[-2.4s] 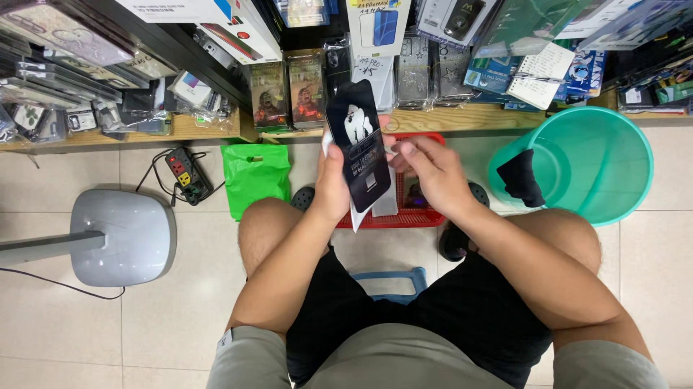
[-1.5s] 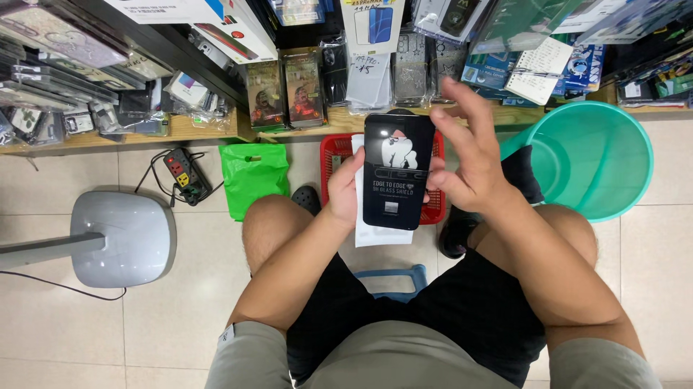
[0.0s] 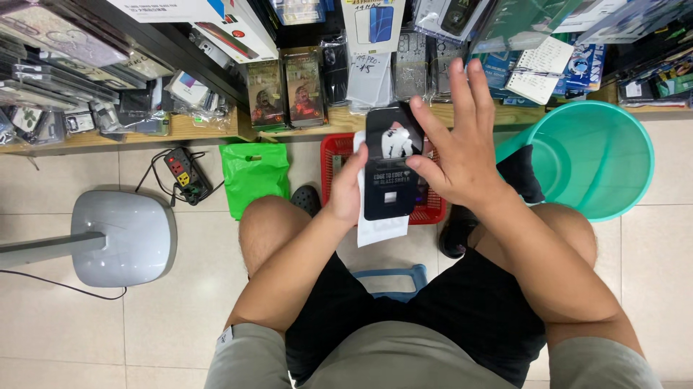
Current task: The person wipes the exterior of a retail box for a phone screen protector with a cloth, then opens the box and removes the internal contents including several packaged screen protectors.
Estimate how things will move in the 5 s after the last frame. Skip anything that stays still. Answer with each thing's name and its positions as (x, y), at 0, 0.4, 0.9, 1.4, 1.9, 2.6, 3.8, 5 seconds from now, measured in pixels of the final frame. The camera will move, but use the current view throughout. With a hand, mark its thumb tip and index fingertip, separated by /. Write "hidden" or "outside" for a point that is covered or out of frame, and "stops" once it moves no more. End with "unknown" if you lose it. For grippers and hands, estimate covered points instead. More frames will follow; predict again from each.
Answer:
black glass screen protector with gorilla print: (392, 162) (394, 166) (380, 158) (355, 141) (355, 138) (349, 135) (350, 137) (395, 163)
white paper sleeve: (380, 227) (387, 229) (377, 226) (362, 216) (360, 215) (352, 213) (356, 212) (378, 229)
left hand: (364, 145)/(404, 136) (373, 149)/(402, 132) (355, 142)/(390, 124) (318, 118)/(376, 107) (313, 115)/(377, 106) (307, 112)/(360, 100) (307, 116)/(375, 111) (379, 140)/(405, 134)
right hand: (411, 165)/(411, 102) (384, 193)/(376, 131) (376, 212)/(361, 156) (363, 238)/(343, 195) (366, 240)/(346, 199) (366, 242)/(342, 205) (373, 228)/(361, 193) (397, 158)/(397, 104)

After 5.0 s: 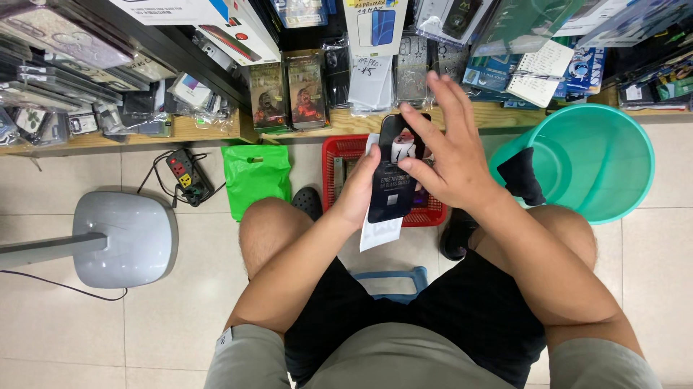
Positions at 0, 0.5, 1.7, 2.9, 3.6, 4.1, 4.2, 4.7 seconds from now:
black glass screen protector with gorilla print: (396, 165) (391, 166) (367, 146) (381, 159) (352, 144) (344, 139) (344, 139) (361, 145)
white paper sleeve: (379, 230) (376, 231) (365, 222) (370, 227) (361, 217) (352, 215) (352, 215) (368, 216)
left hand: (380, 143)/(407, 136) (363, 139)/(412, 150) (331, 126)/(394, 123) (351, 130)/(404, 136) (324, 119)/(365, 111) (302, 117)/(372, 114) (303, 116)/(371, 111) (328, 121)/(373, 113)
right hand: (398, 160)/(399, 107) (426, 138)/(423, 97) (368, 237)/(349, 205) (402, 159)/(409, 105) (377, 201)/(368, 150) (369, 217)/(356, 189) (370, 214)/(358, 187) (379, 187)/(392, 129)

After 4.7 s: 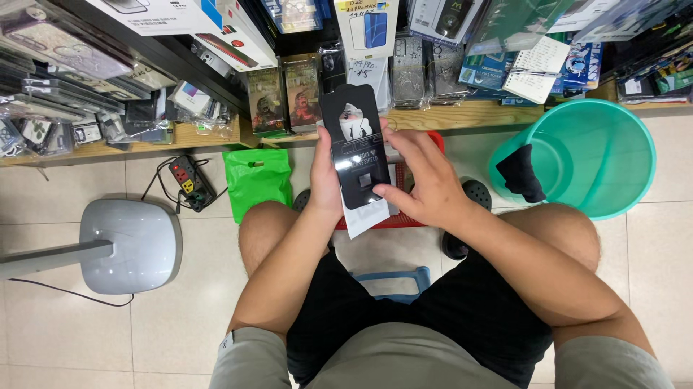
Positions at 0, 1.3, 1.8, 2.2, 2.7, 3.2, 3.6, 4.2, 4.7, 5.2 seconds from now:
black glass screen protector with gorilla print: (356, 146) (413, 121) (466, 97) (465, 97) (467, 96) (468, 89) (449, 90) (406, 129) (424, 145) (499, 107)
white paper sleeve: (365, 216) (378, 178) (388, 153) (386, 156) (389, 159) (392, 166) (387, 186) (391, 189) (397, 200) (396, 187)
left hand: (323, 124)/(368, 114) (371, 141)/(383, 139) (393, 153)/(385, 159) (396, 155)/(392, 150) (400, 158)/(400, 151) (393, 152)/(394, 154) (375, 151)/(374, 153) (372, 148)/(378, 145) (383, 155)/(386, 151) (399, 173)/(395, 167)
right hand: (374, 187)/(385, 130) (397, 164)/(449, 80) (450, 128)/(480, 67) (443, 125)/(491, 66) (444, 119)/(503, 66) (429, 126)/(527, 62) (421, 136)/(496, 63) (427, 126)/(438, 97) (471, 98)/(398, 105) (578, 69)/(514, 36)

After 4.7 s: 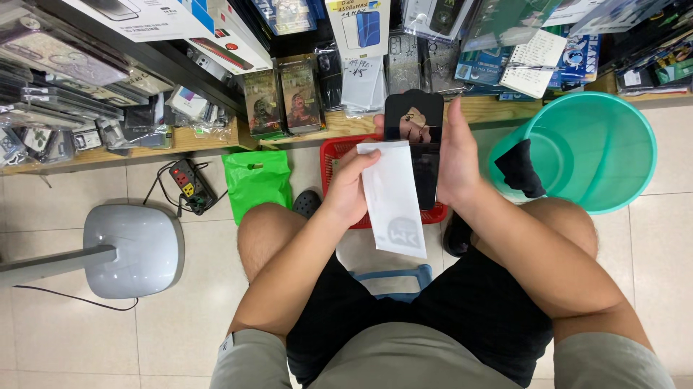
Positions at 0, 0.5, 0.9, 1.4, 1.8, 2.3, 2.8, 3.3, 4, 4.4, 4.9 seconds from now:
black glass screen protector with gorilla print: (417, 143) (490, 102) (494, 108) (477, 116) (458, 127) (456, 130) (460, 125) (471, 119) (450, 124) (431, 134) (454, 112)
white paper sleeve: (392, 199) (390, 185) (397, 185) (400, 180) (409, 199) (412, 209) (409, 203) (403, 194) (426, 209) (411, 204) (419, 203)
left hand: (377, 153)/(380, 150) (393, 172)/(389, 166) (393, 172)/(390, 157) (395, 172)/(392, 160) (408, 186)/(407, 168) (417, 196)/(416, 180) (412, 188)/(410, 171) (403, 178)/(404, 160) (419, 190)/(419, 177) (406, 175)/(402, 164) (403, 170)/(404, 162)
right hand: (462, 95)/(390, 104) (566, 62)/(503, 31) (575, 64)/(499, 39) (543, 70)/(467, 54) (513, 78)/(440, 67) (510, 80)/(435, 73) (515, 76)/(444, 64) (528, 73)/(456, 60) (505, 82)/(439, 66) (482, 90)/(423, 73) (516, 73)/(459, 51)

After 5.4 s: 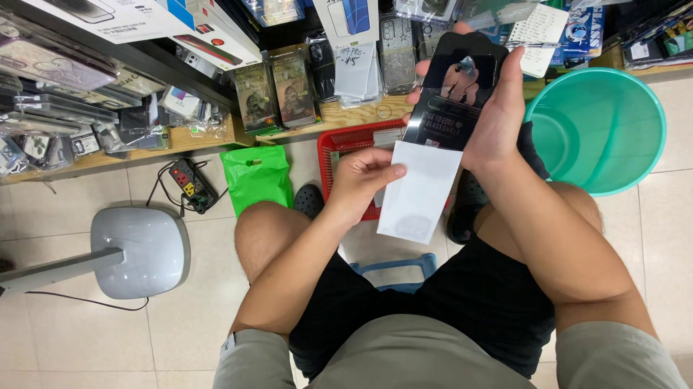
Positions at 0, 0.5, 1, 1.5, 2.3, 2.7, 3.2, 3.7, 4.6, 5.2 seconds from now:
black glass screen protector with gorilla print: (453, 95) (427, 108) (404, 103) hidden hidden hidden hidden hidden hidden hidden
white paper sleeve: (418, 192) (405, 184) (388, 176) (367, 169) (374, 140) (409, 153) (413, 177) (401, 167) (393, 155) hidden
white paper sleeve with logo strip: (383, 182) (383, 182) (383, 182) (383, 182) (383, 182) (383, 182) (383, 182) (383, 182) (383, 182) (373, 141)
left hand: (404, 170)/(402, 161) (382, 150)/(382, 152) (368, 144)/(369, 145) (356, 134)/(356, 133) (325, 144)/(318, 130) (320, 153)/(314, 143) (347, 150)/(345, 143) (332, 110)/(333, 106) (410, 210)/(407, 199) (406, 162)/(402, 139)
right hand: (519, 54)/(454, 30) (480, 74)/(418, 58) (451, 87)/(411, 76) (406, 116)/(377, 117) (406, 110)/(404, 112) (433, 126)/(432, 126) (435, 166)/(435, 166) (416, 176)/(418, 163) (368, 176)/(381, 165) (379, 145)/(383, 144)

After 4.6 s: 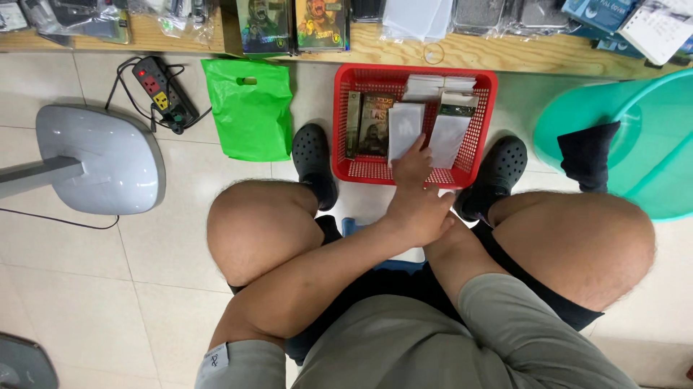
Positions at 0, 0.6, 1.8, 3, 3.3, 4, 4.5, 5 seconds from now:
white paper sleeve with logo strip: (405, 132) (419, 101) (419, 151) (475, 232) (477, 225) (489, 274) (484, 252) (479, 241)
black glass screen protector with gorilla print: hidden hidden hidden (529, 159) (536, 160) (589, 245) (570, 210) (625, 226)
left hand: (454, 219)/(450, 199) (472, 166)/(475, 132) (359, 171)/(487, 153) (453, 217)/(536, 240) (456, 210)/(533, 231) (460, 249)/(548, 283) (476, 244)/(534, 259) (461, 221)/(512, 233)
right hand: (394, 135)/(411, 122) (427, 113)/(430, 109) (433, 223)/(429, 216) (563, 187)/(571, 175) (577, 187)/(593, 181) outside/(588, 197) (603, 206)/(605, 213) outside/(648, 152)

